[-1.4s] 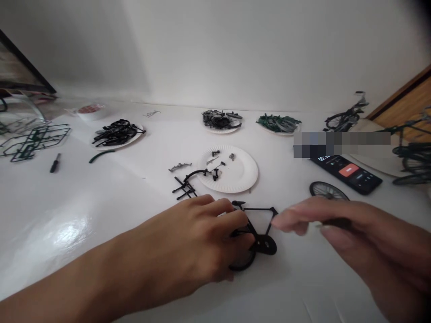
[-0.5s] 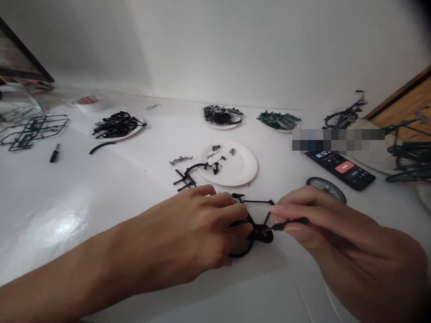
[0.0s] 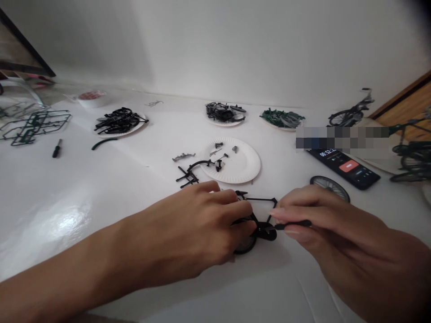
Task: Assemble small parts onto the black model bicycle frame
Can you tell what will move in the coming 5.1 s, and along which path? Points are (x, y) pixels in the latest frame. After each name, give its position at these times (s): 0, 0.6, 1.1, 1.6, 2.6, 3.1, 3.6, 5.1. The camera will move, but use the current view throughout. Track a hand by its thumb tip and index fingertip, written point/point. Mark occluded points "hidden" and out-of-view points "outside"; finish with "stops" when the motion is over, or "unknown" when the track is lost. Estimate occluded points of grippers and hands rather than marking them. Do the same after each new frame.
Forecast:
small black screwdriver: (290, 225) (286, 219) (286, 222) (285, 224) (286, 208) (279, 214) (291, 222) (302, 220)
black model chain guard: (264, 231) (264, 231) (264, 231) (264, 231) (264, 231) (264, 231) (264, 231) (265, 220)
left hand: (234, 236)/(238, 238) (241, 255)/(248, 231) (239, 249)/(238, 231) (242, 245)/(237, 231) (233, 234)/(232, 248) (235, 237)/(229, 255) (229, 235)/(227, 252) (227, 239)/(245, 229)
right hand: (282, 220)/(272, 217) (287, 214)/(264, 195) (291, 225)/(265, 195) (293, 229)/(266, 198) (285, 210)/(266, 195) (286, 215)/(259, 198) (272, 218)/(269, 221) (270, 223)/(302, 234)

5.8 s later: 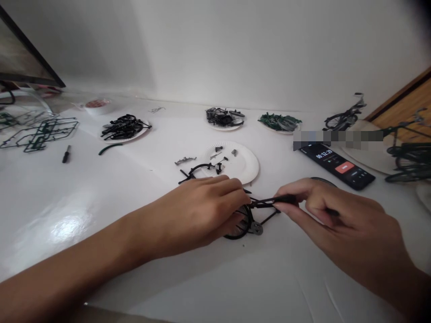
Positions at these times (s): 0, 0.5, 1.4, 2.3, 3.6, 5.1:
black model bicycle frame with rear wheel: (248, 215) (250, 216) (248, 212) (231, 206) (246, 215) (234, 207)
small black screwdriver: (329, 212) (341, 213) (347, 186) hidden hidden (295, 241)
black model chain guard: (273, 201) (282, 198) (313, 175) (302, 192) (264, 206) (255, 218)
left hand: (242, 218)/(244, 211) (231, 191)/(226, 195) (215, 231)/(236, 213) (279, 210)/(276, 221) (220, 190)/(224, 193) (215, 207)/(215, 214)
right hand: (283, 201)/(334, 228) (291, 200)/(343, 227) (320, 178)/(360, 198) (302, 191)/(325, 202) (274, 214)/(288, 233) (264, 218)/(283, 238)

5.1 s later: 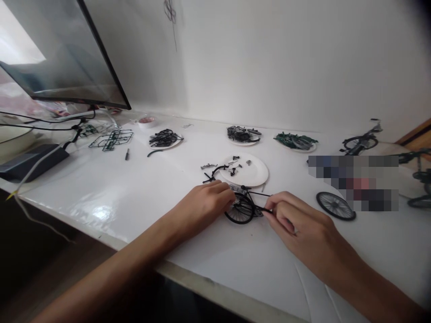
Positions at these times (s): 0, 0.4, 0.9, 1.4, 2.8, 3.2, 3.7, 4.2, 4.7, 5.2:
small black screwdriver: (294, 231) (288, 234) (290, 227) (287, 224) (285, 227) (285, 228) (294, 225) (305, 228) (300, 223) (292, 229)
black model chain guard: (263, 210) (254, 211) (251, 210) (250, 211) (251, 210) (251, 210) (254, 210) stops
left hand: (232, 201)/(232, 207) (231, 195)/(230, 200) (227, 217)/(229, 219) (225, 219)/(229, 222) (225, 219)/(231, 217) (225, 215)/(230, 217) (228, 216)/(232, 217) (231, 216)/(237, 218) (264, 232)/(265, 233) (263, 231)/(267, 234)
right hand: (271, 213)/(284, 228) (264, 219)/(271, 228) (264, 217)/(292, 230) (261, 219)/(291, 230) (260, 219)/(289, 230) (262, 221)/(289, 233) (265, 219)/(293, 230) (274, 216)/(305, 232) (268, 226)/(302, 240) (265, 223)/(301, 235)

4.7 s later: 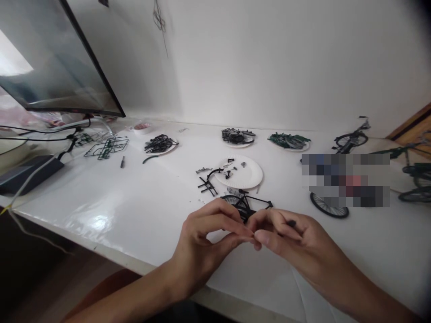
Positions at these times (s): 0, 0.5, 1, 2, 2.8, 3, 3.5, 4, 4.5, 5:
small black screwdriver: (290, 224) (283, 231) (285, 223) (292, 224) hidden hidden hidden (277, 231) (278, 228) (280, 231)
left hand: (253, 235)/(255, 237) (254, 235)/(257, 237) (243, 235)/(256, 239) (246, 230)/(251, 225) (226, 218)/(238, 211) (226, 219)/(238, 211) (227, 221)/(239, 212) (226, 226)/(238, 221) (227, 222)/(229, 221) (238, 226)/(246, 216)
right hand: (259, 229)/(293, 241) (256, 226)/(292, 236) (252, 229)/(290, 235) (255, 223)/(293, 236) (260, 213)/(253, 223) (261, 213)/(252, 225) (256, 218)/(246, 229) (256, 221)/(261, 227) (254, 220)/(279, 233) (256, 219)/(277, 229)

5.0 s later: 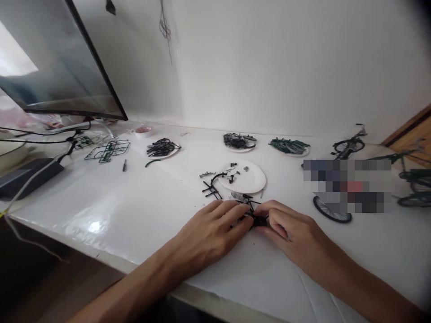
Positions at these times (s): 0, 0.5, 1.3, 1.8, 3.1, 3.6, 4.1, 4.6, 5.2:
small black screwdriver: (288, 236) (287, 237) (290, 223) (289, 205) (268, 208) stops
left hand: (246, 232)/(253, 222) (247, 225)/(250, 213) (249, 228)/(252, 215) stops
right hand: (262, 224)/(285, 235) (261, 225)/(278, 237) (279, 223)/(282, 231) (282, 205)/(266, 200) (266, 200)/(264, 205) (265, 200)/(265, 206) (264, 205)/(263, 209) stops

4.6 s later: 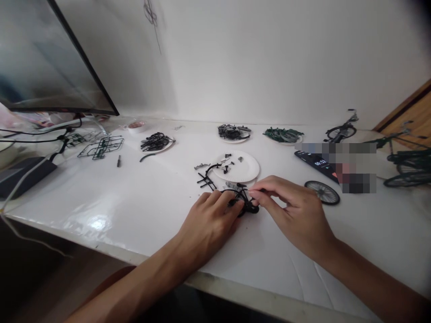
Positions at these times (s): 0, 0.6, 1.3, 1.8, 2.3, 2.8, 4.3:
right hand: (254, 192)/(252, 195) (254, 192)/(253, 194) (253, 191)/(252, 193) (258, 193)/(244, 176) (261, 190)/(246, 176) (258, 191)/(249, 182) (255, 192)/(249, 179)

